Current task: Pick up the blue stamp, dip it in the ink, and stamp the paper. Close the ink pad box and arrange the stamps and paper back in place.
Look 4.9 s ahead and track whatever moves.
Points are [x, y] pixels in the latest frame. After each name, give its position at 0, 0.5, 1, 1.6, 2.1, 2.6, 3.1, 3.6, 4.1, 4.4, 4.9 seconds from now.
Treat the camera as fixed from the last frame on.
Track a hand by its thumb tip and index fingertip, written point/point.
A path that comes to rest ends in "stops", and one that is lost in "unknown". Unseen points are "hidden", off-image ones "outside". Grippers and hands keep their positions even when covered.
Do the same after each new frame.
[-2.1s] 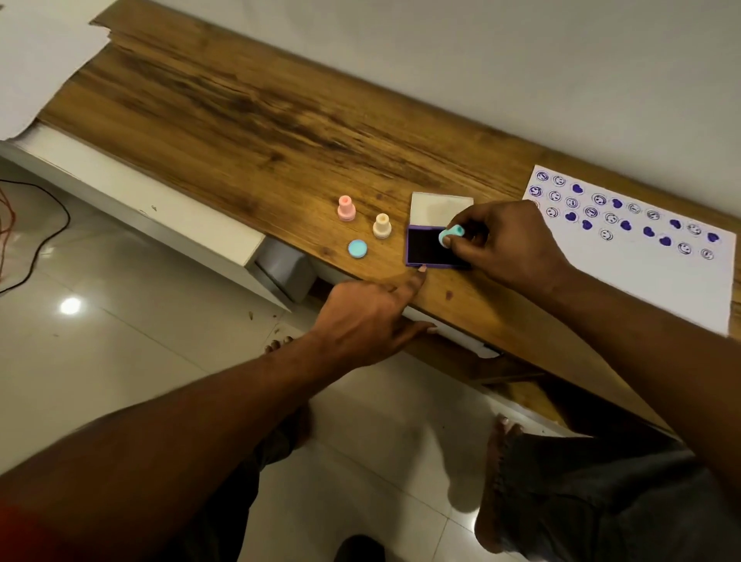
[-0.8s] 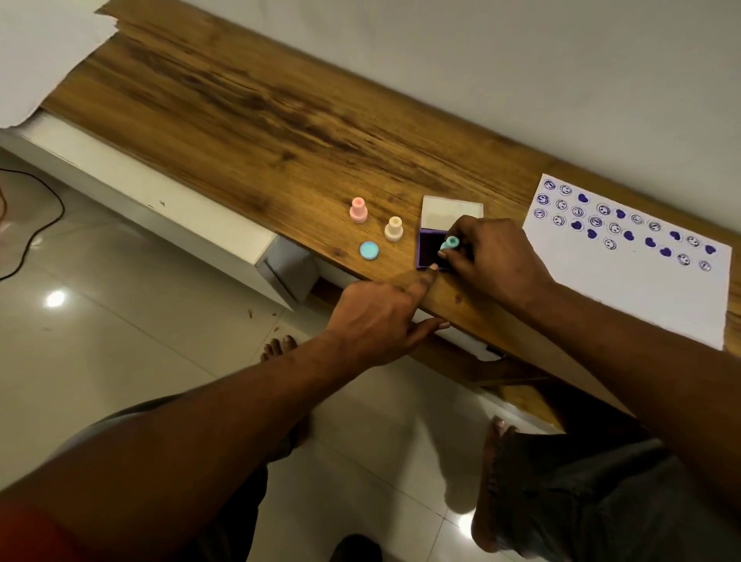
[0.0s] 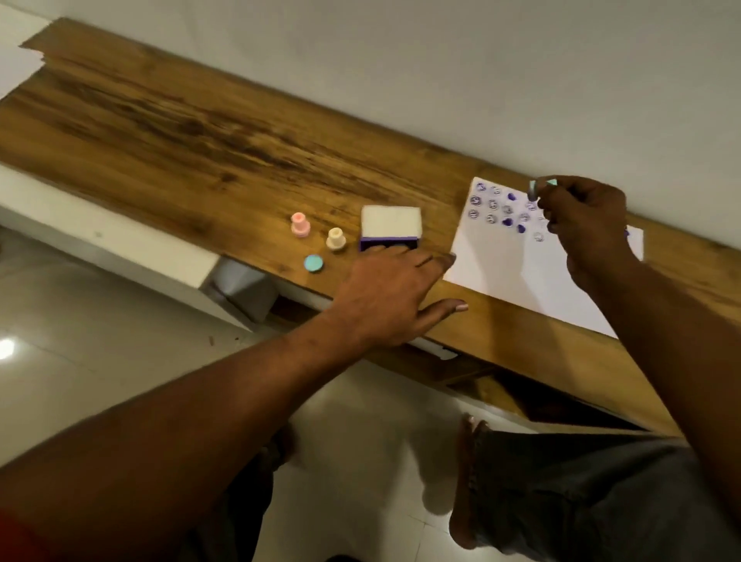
blue stamp: [541, 187] [587, 234] [581, 218] [559, 236] [557, 236] [627, 203] [518, 181] [326, 236] [303, 256] stops
left hand: [463, 297]/[445, 247] [564, 329]/[562, 258] [556, 307]/[539, 240] [559, 308]/[535, 240] [560, 308]/[540, 237] [558, 308]/[541, 237] [495, 267]/[474, 203] [321, 269]/[292, 243] [309, 263]/[291, 250] stops
right hand: [535, 185]/[532, 189] [579, 233]/[581, 232] [573, 217]/[573, 211] [552, 237]/[558, 232] [550, 236]/[556, 232] [629, 199]/[611, 205] [512, 176]/[511, 177] [322, 245]/[321, 225] [304, 260]/[295, 245] [300, 256]/[293, 243] [304, 253]/[291, 237]

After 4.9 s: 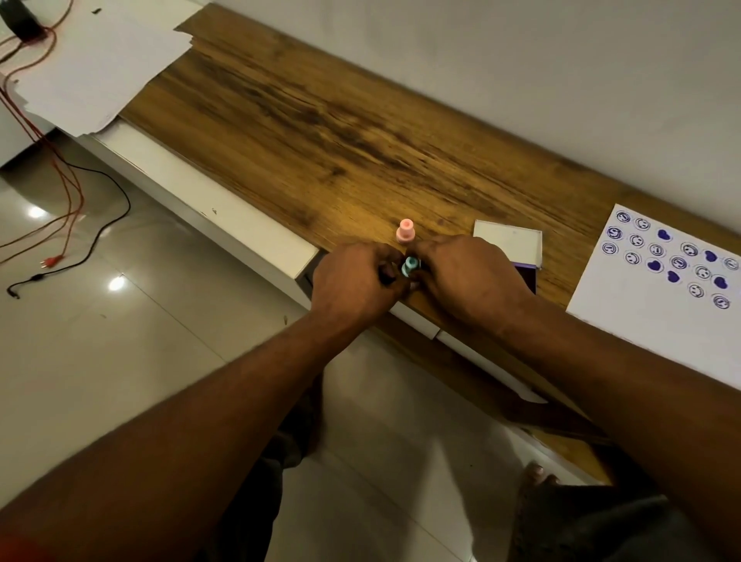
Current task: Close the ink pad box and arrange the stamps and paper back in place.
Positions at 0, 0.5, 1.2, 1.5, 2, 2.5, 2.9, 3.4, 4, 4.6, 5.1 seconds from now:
purple ink pad box with white lid: [514, 251] [514, 251] [507, 269] [507, 269] [509, 281] [512, 279] [513, 283] [514, 282] [518, 280] [517, 284] [525, 261]
left hand: [415, 275]/[404, 254] [419, 275]/[403, 248] [539, 396]/[524, 316] [523, 399]/[508, 319] [522, 398]/[507, 317] [526, 397]/[505, 316] [529, 395]/[508, 321] [528, 381]/[495, 302] [530, 374]/[500, 298] [531, 374]/[503, 291] [538, 380]/[514, 297]
right hand: [417, 262]/[405, 242] [468, 227]/[468, 198] [519, 253]/[526, 221] [516, 252]/[529, 225] [516, 288]/[516, 269] [524, 308]/[511, 273] [525, 310]/[506, 271] [521, 304]/[498, 268] [525, 291]/[495, 248] [520, 300]/[492, 263] [543, 268]/[522, 235]

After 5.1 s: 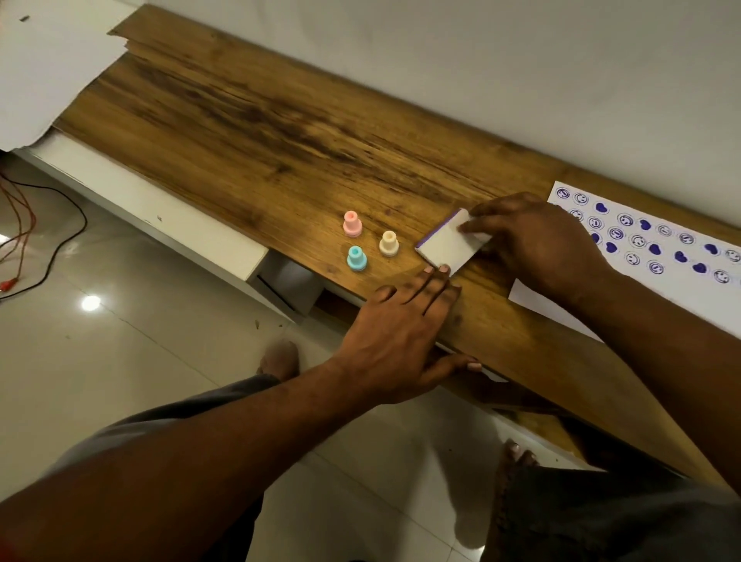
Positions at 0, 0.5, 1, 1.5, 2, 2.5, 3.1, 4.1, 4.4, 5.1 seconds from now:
purple ink pad box with white lid: [453, 242] [455, 218] [481, 175] [486, 174] [460, 152] stops
pink stamp: [352, 224] [352, 224] [352, 224] [352, 224] [352, 224] [352, 224] [352, 224] [376, 197] [448, 165] [450, 164]
cream stamp: [389, 243] [389, 243] [389, 243] [389, 243] [389, 243] [437, 159] [461, 146] stops
left hand: [476, 357]/[454, 279] [461, 290]/[440, 254] [401, 202]/[380, 184] [386, 200]/[368, 183] [345, 168]/[335, 163] [331, 161]/[327, 159] [341, 162]/[336, 160] [299, 146]/[282, 136] [302, 146]/[287, 138] [313, 147]/[297, 136]
right hand: [480, 249]/[457, 219] [440, 259]/[464, 203] [468, 214]/[493, 159] [475, 214]/[497, 154] [393, 243]/[388, 209] [433, 157]/[445, 148] [460, 143]/[473, 135] [369, 201]/[368, 183] [440, 161]/[455, 159] [366, 222]/[370, 198]

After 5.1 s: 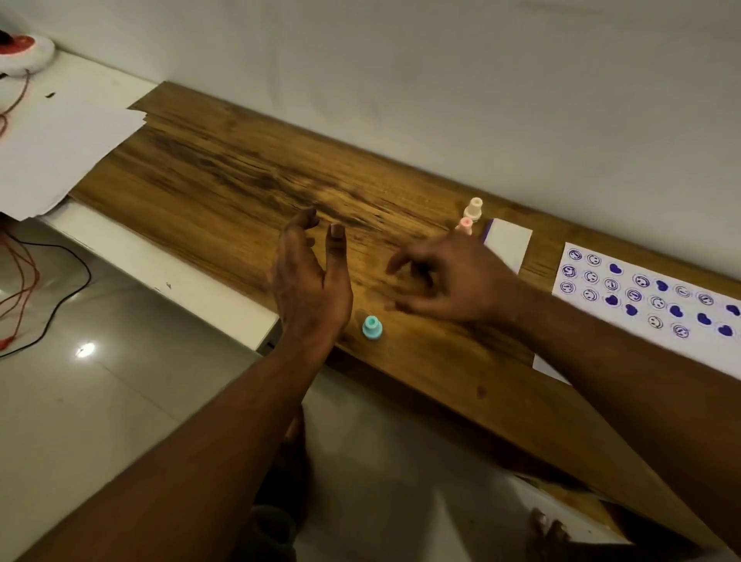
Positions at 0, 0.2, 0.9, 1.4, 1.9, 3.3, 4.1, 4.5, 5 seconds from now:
blue stamp: [372, 327] [372, 326] [455, 244] stops
white paper with purple stamp prints: [662, 331] [662, 331] [662, 331] [662, 331] [662, 331] [679, 364] [659, 354] stops
left hand: [333, 223]/[315, 209] [334, 222]/[316, 210] [343, 225]/[325, 210] [362, 226]/[342, 212] [382, 230]/[360, 215] [593, 426]/[561, 345] [637, 446]/[578, 346] outside/[642, 448] [715, 481]/[637, 370]
right hand: [387, 296]/[388, 267] [369, 336]/[366, 311] [443, 246]/[459, 229] [487, 266]/[517, 204] [488, 277]/[512, 214] outside outside outside/[727, 466] [659, 443]/[718, 385]

